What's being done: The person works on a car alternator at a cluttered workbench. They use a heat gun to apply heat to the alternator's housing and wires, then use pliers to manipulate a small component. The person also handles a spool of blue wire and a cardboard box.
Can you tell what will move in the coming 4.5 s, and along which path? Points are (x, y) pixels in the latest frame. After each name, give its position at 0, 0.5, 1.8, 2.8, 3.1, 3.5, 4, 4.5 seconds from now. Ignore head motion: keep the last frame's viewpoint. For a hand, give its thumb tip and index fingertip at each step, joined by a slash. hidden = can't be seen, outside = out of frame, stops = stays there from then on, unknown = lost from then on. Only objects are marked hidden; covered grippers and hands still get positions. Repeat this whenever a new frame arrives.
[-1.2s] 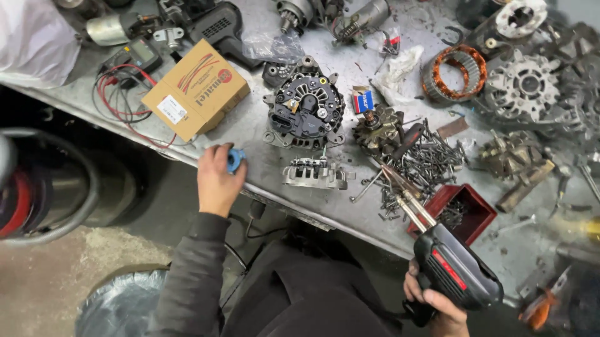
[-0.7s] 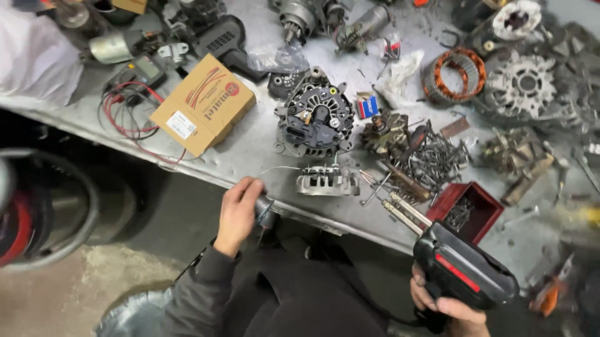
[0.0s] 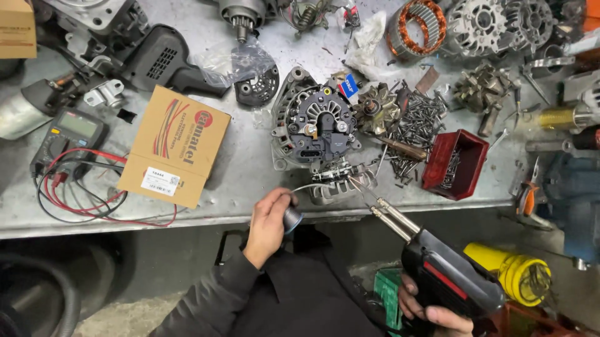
black and red soldering gun: (446, 272) (439, 278) (383, 328) (368, 331) (367, 331) (369, 331) (382, 327) (407, 299)
blue spool of solder wire: (291, 219) (290, 222) (268, 221) (262, 214) (262, 214) (262, 213) (262, 210) (271, 210)
left hand: (285, 199)/(293, 201) (286, 197)/(293, 190) (286, 189)/(285, 196) (280, 187)/(290, 182) (281, 187)/(291, 182) (281, 185)/(291, 180) (280, 183)/(287, 179) (281, 193)/(292, 185)
right hand: (440, 298)/(413, 270) (427, 324)/(404, 268) outside/(363, 300) outside/(342, 303) outside/(342, 301) outside/(339, 315) outside/(363, 295) outside/(397, 273)

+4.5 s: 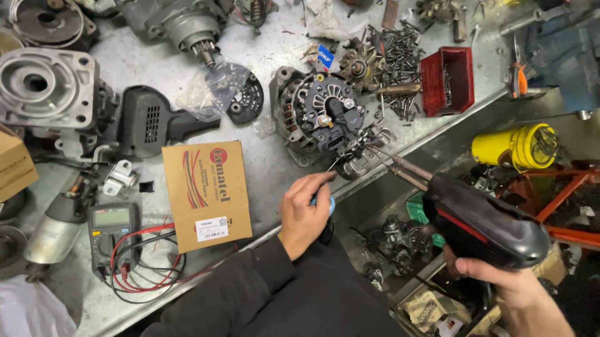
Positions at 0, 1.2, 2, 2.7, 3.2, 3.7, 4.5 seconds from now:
black and red soldering gun: (476, 220) (463, 195) (468, 197) stops
blue spool of solder wire: (323, 203) (337, 205) (337, 204) (339, 203) (341, 203) (341, 203) hidden
left hand: (324, 185)/(330, 173) (335, 184)/(339, 162) (334, 184)/(341, 162) (337, 184)/(343, 162) stops
right hand: (462, 267)/(456, 203) (456, 244)/(448, 204) stops

